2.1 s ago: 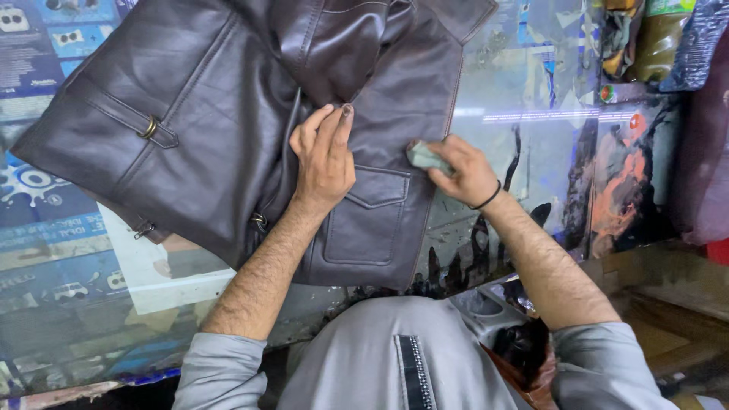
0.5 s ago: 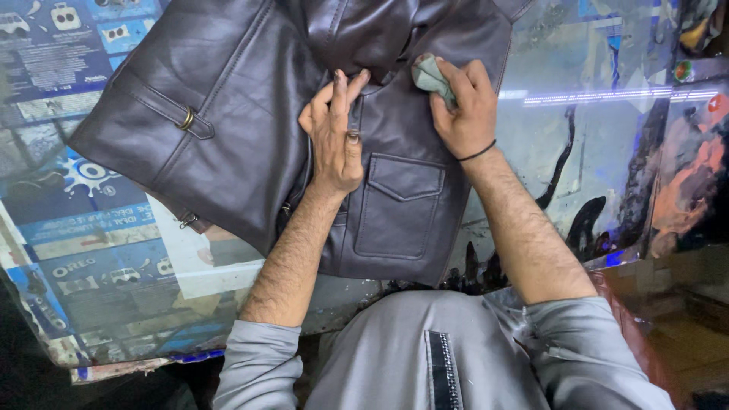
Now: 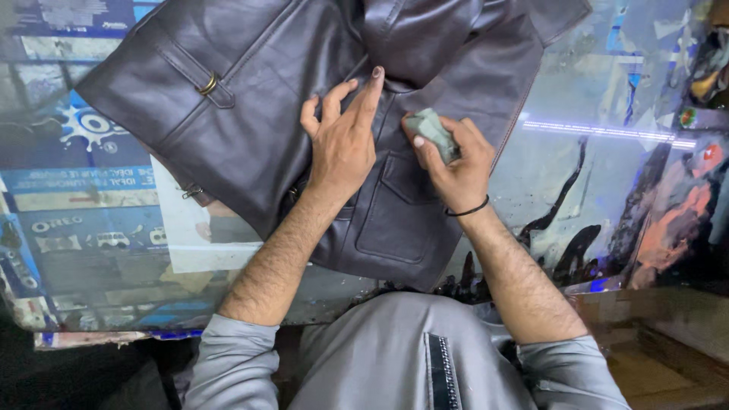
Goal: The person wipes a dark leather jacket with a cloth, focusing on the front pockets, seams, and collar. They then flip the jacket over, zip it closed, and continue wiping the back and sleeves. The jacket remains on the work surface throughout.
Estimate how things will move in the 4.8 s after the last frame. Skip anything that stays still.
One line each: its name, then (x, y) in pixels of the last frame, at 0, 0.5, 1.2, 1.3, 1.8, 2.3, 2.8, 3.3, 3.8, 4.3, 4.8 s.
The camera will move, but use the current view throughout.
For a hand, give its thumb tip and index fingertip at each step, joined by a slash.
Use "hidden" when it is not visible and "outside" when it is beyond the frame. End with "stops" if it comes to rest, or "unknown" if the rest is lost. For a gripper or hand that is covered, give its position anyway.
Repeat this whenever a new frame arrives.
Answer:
green wiping cloth: (432, 131) (381, 114) (397, 95) (381, 118) (405, 98) (388, 133) (373, 152) (355, 207) (372, 190) (411, 205) (379, 212)
dark leather jacket: (319, 102) (319, 102) (319, 102) (319, 102) (330, 86) (332, 118) (332, 118) (332, 118) (368, 121) (380, 120) (376, 129)
left hand: (365, 117)/(376, 71) (339, 108)/(330, 58) (339, 100)/(309, 48) (337, 100)/(305, 48) (363, 207)/(335, 168) (368, 230)/(320, 188) (368, 228)/(313, 194) (364, 233)/(316, 218) (346, 251)/(320, 238) (350, 219)/(296, 213) (329, 225)/(326, 213)
right hand: (425, 140)/(438, 122) (386, 124)/(388, 102) (393, 103)/(399, 89) (382, 125)/(386, 105) (403, 102)/(411, 88) (378, 147)/(388, 136) (376, 166)/(371, 144) (381, 190)/(352, 188) (393, 188)/(362, 189) (414, 211)/(415, 187) (404, 208)/(378, 211)

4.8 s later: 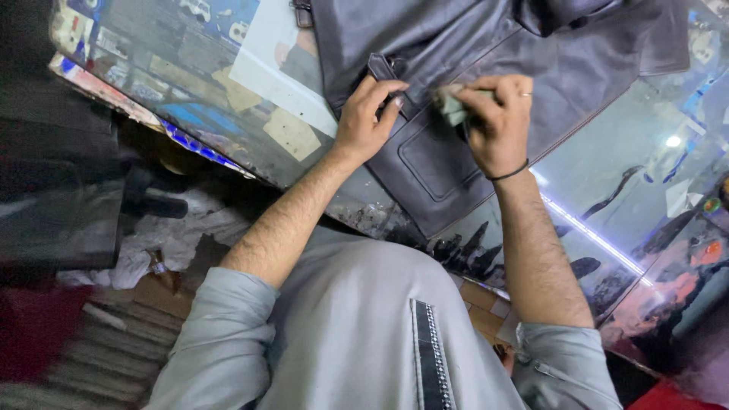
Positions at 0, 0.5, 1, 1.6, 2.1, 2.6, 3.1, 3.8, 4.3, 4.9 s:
green wiping cloth: (451, 105) (462, 75) (418, 107) (356, 134) (327, 159) (357, 187) (401, 217) (319, 158) (341, 164) (380, 180)
dark leather jacket: (467, 55) (441, 48) (408, 48) (405, 35) (403, 38) (394, 44) (387, 57) (380, 67) (381, 69) (385, 63)
left hand: (396, 101)/(403, 85) (383, 94)/(389, 77) (359, 107)/(380, 87) (342, 95)/(372, 89) (331, 104)/(363, 96) (337, 115)/(359, 100) (338, 122)/(359, 108) stops
right hand: (471, 116)/(456, 98) (470, 96)/(463, 67) (407, 106)/(424, 106) (349, 133)/(367, 130) (324, 166)/(335, 149) (352, 191)/(367, 180) (400, 209)/(409, 212) (314, 180)/(332, 166) (348, 191)/(345, 165) (387, 206)/(398, 185)

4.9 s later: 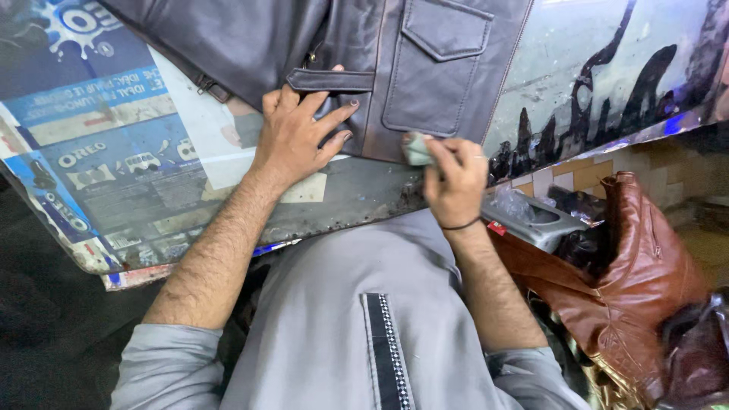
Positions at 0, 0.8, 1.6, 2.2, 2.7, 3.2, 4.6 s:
green wiping cloth: (418, 149) hidden (565, 74) (536, 101) (542, 60) (589, 12) outside
dark leather jacket: (338, 43) outside outside outside outside outside outside
left hand: (346, 136)/(353, 107) (350, 109)/(357, 83) (349, 115)/(307, 101) (487, 147)/(476, 112) (490, 120)/(483, 95) (505, 50)/(503, 14) (504, 23)/outside
right hand: (441, 165)/(439, 142) (427, 90)/(434, 65) (564, 81)/(571, 55) (541, 113)/(545, 91) (552, 59)/(559, 35) (582, 23)/outside (545, 28)/(551, 5)

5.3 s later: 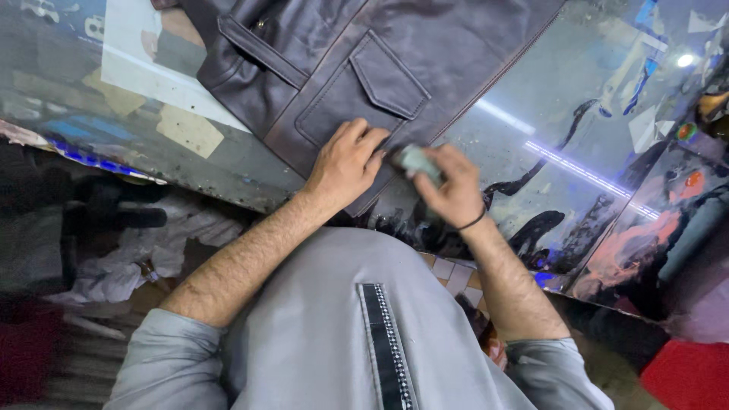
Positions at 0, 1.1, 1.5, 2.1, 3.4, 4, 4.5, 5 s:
green wiping cloth: (417, 163) (387, 166) (398, 174) (467, 106) (491, 13) outside (472, 70) (471, 9)
left hand: (381, 153)/(386, 131) (367, 146)/(371, 105) (366, 151)/(371, 112) (385, 104)/(368, 70) (359, 12)/outside (355, 7)/outside (350, 10)/outside (349, 10)/outside
right hand: (421, 178)/(421, 157) (399, 164)/(401, 147) (410, 179)/(411, 161) (464, 108)/(479, 94) (484, 37)/outside (433, 17)/outside (506, 63)/(483, 48) (487, 23)/(462, 4)

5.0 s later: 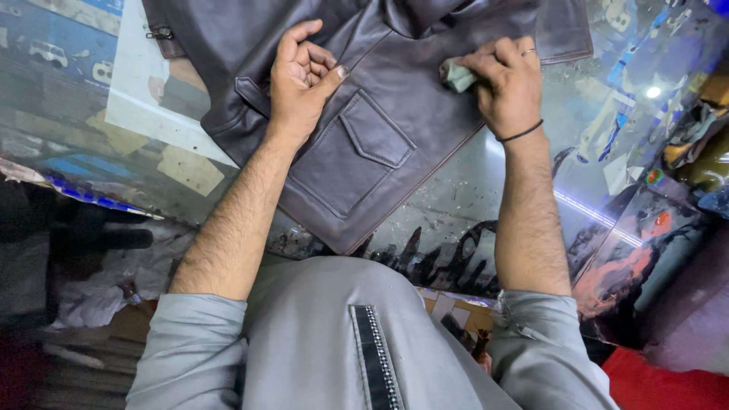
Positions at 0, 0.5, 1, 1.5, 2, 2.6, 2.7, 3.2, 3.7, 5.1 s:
green wiping cloth: (458, 75) (390, 95) (434, 62) (373, 116) (386, 130) (394, 135) (411, 153) (326, 132) (399, 172) (377, 181)
left hand: (346, 70)/(321, 20) (344, 72)/(337, 42) (337, 73)/(337, 54) (318, 95)/(332, 63) (316, 92)/(330, 59) (315, 93)/(331, 59) (315, 96)/(331, 61) (303, 97)/(322, 69) (313, 169)/(327, 144) (302, 127)/(345, 142)
right hand: (472, 87)/(449, 71) (419, 98)/(420, 76) (424, 75)/(434, 56) (370, 124)/(385, 107) (375, 134)/(390, 120) (395, 147)/(402, 122) (403, 160)/(415, 138) (348, 156)/(332, 124) (409, 194)/(406, 166) (387, 195)/(383, 165)

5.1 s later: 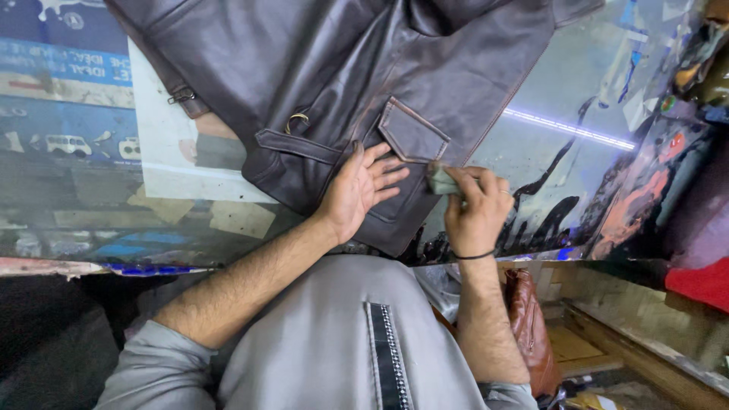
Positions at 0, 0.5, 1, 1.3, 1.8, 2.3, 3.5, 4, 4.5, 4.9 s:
green wiping cloth: (442, 180) (411, 106) (456, 152) (465, 166) (427, 151) (486, 139) (486, 161) (512, 130) (453, 116) (394, 108)
dark leather jacket: (347, 68) (347, 68) (347, 68) (347, 68) (347, 68) (347, 68) (348, 68) (349, 70) (349, 62) (355, 54)
left hand: (357, 145)/(391, 144) (352, 140)/(383, 135) (365, 147)/(387, 137) (369, 150)/(384, 139) (358, 148)/(385, 141) (362, 149)/(387, 141) (422, 87)/(434, 82) (426, 86)/(441, 72) (419, 81)/(449, 59) (433, 10)/(454, 43)
right hand: (452, 190)/(447, 165) (422, 124)/(417, 98) (457, 170)/(453, 144) (465, 179)/(469, 153) (430, 156)/(440, 137) (473, 152)/(487, 132) (478, 162)/(495, 153) (502, 140)/(513, 124) (451, 117)/(471, 108) (416, 122)/(409, 96)

